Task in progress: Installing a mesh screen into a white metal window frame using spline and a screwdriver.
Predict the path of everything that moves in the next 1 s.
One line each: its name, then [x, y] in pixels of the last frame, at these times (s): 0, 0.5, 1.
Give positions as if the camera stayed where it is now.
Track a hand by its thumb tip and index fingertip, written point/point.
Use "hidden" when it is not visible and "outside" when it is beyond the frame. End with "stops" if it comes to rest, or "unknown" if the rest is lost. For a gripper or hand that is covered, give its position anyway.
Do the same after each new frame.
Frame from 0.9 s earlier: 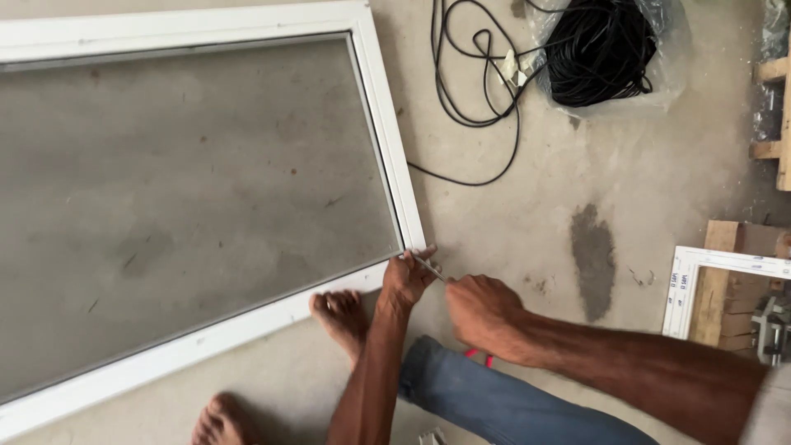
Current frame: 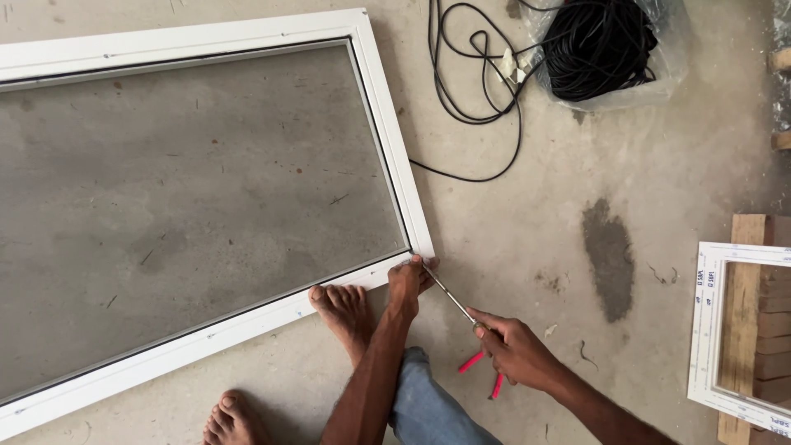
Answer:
right hand: [477, 332]/[466, 310] [469, 317]/[460, 298] [475, 332]/[470, 310]

